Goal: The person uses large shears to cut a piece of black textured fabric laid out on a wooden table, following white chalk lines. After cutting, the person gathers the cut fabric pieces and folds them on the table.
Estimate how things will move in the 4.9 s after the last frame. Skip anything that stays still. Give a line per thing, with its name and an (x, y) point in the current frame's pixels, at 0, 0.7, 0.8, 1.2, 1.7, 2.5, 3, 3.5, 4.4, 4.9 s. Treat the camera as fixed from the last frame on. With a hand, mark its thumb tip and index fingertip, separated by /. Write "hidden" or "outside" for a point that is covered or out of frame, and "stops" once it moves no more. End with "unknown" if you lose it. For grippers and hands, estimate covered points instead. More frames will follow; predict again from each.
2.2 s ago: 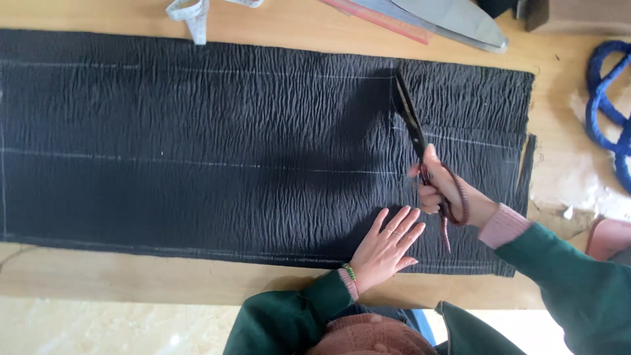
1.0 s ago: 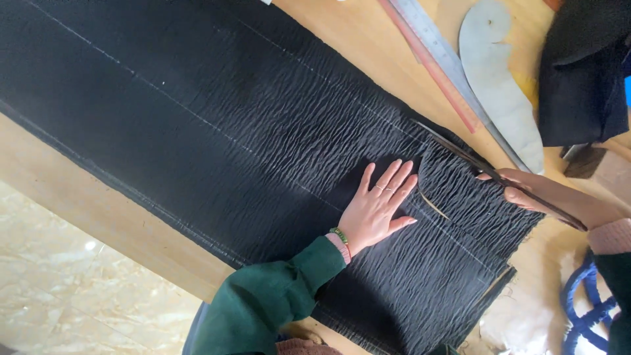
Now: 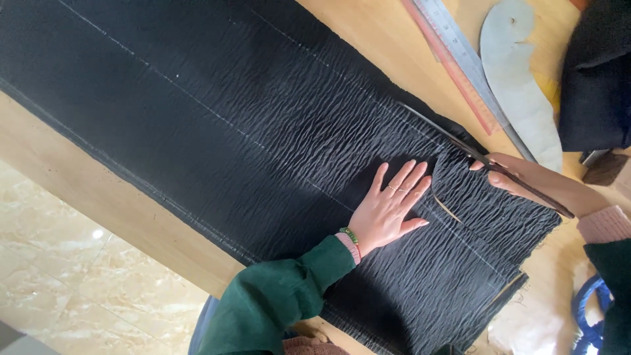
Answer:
large tailor's shears: (480, 158) (458, 144) (454, 141) (446, 136) (423, 117) (390, 93) (365, 74) (360, 66) (320, 34) (293, 16)
left hand: (427, 223)/(431, 176) (427, 224)/(431, 176) (428, 224)/(431, 176) (427, 223)/(430, 176) (428, 223)/(430, 176) (427, 224)/(428, 175) (414, 232)/(418, 185) (330, 216)/(326, 165) (310, 188)/(307, 133) (308, 189)/(302, 133)
right hand: (486, 180)/(472, 173) (463, 161)/(450, 164) (460, 158)/(447, 158) (454, 149)/(449, 164) (428, 129)/(426, 143) (396, 104)/(391, 124) (368, 86)/(369, 108) (364, 79)/(372, 104) (320, 44)/(324, 70) (297, 30)/(308, 60)

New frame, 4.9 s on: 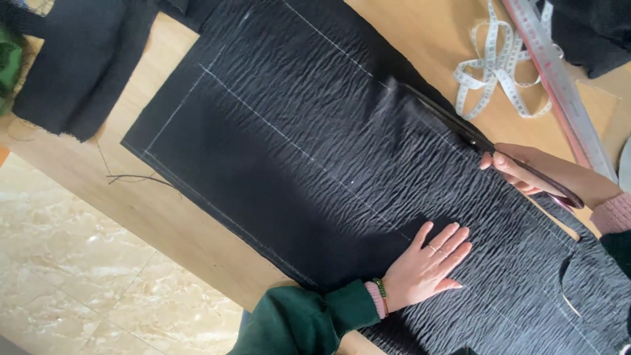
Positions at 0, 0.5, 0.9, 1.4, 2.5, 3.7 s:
large tailor's shears: (476, 138) (460, 122) (438, 102) (429, 95) (377, 57) (332, 21)
right hand: (491, 159)/(480, 174) (467, 138)/(473, 158) (448, 118)/(435, 131) (437, 109)/(431, 128) (384, 67)/(392, 99) (332, 29)/(349, 69)

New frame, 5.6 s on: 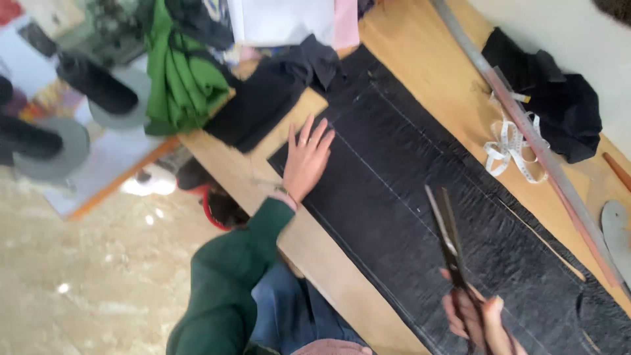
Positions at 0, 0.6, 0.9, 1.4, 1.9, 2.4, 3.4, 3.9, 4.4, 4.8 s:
large tailor's shears: (455, 266) (336, 130) (332, 115) (345, 82) (347, 84) (346, 81) (428, 330) (457, 309) (406, 209) (476, 336)
black textured fabric panel with chalk lines: (454, 242) (454, 242) (454, 242) (454, 242) (454, 242) (454, 242) (454, 242) (475, 271) (451, 250) (461, 261)
left hand: (328, 150)/(336, 134) (325, 92)/(332, 84) (324, 81)/(330, 76) (326, 79)/(330, 73) (327, 86)/(332, 77) (326, 84)/(333, 76) (342, 83)/(340, 64) (382, 154)/(376, 128) (366, 162)/(360, 136) (341, 144)/(335, 122)
right hand: (499, 296)/(445, 272) (355, 131)/(323, 139) (344, 112)/(320, 124) (349, 76)/(329, 92) (352, 80)/(330, 94) (355, 78)/(330, 90) outside/(407, 327) (473, 341)/(440, 312) (419, 237)/(399, 216) outside/(466, 344)

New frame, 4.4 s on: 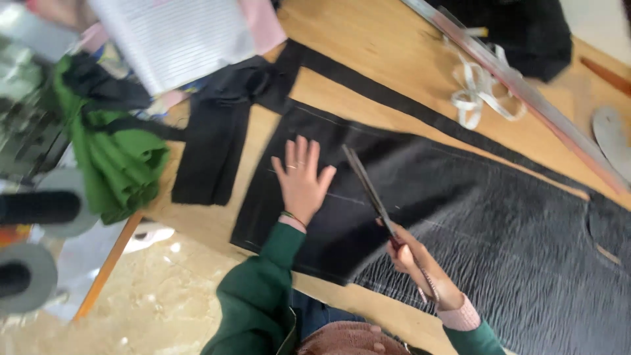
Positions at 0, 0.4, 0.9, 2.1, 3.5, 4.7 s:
large tailor's shears: (383, 215) (494, 299) outside outside outside (627, 308)
black textured fabric panel with chalk lines: (444, 232) (439, 237) hidden (433, 224) (505, 277) (505, 277)
left hand: (333, 168)/(316, 145) (300, 160)/(284, 143) unknown
right hand: (402, 246)/(380, 220) (491, 329)/(486, 308) outside outside outside outside/(616, 305)

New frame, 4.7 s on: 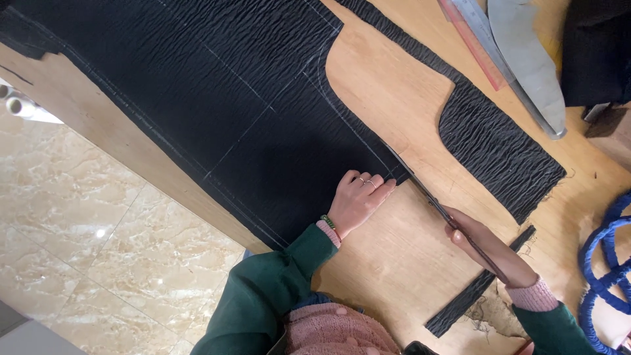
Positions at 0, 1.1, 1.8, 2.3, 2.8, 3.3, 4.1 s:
large tailor's shears: (437, 206) (420, 185) (403, 169) (408, 174) (394, 160) (394, 161) (460, 261)
left hand: (390, 183)/(393, 183) (386, 182)/(394, 183) (395, 194)/(391, 191) (394, 191)/(390, 191) (394, 190)/(388, 194) (393, 189)/(390, 190) (383, 158)/(392, 157)
right hand: (453, 232)/(433, 206) (434, 205)/(412, 188) (413, 182)/(415, 200) (414, 181)/(421, 206) (398, 175)/(405, 192) (401, 175)/(405, 187) (465, 276)/(437, 262)

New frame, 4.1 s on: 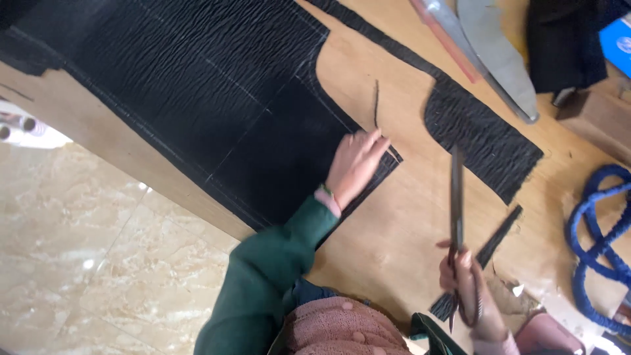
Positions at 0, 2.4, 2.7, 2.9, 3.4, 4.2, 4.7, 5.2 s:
large tailor's shears: (456, 237) hidden hidden (357, 190) (357, 190) (357, 190) (357, 190) hidden
black textured fabric panel with chalk lines: (212, 89) (219, 103) (336, 179) (288, 154) (281, 151) (274, 143) (278, 144) outside
left hand: (376, 150)/(383, 148) (154, 117)/(157, 109) (148, 112)/(149, 96) (154, 113)/(143, 89) (243, 169)/(249, 157) (249, 130)/(253, 120) (234, 193)/(256, 171) (22, 25)/(1, 1)

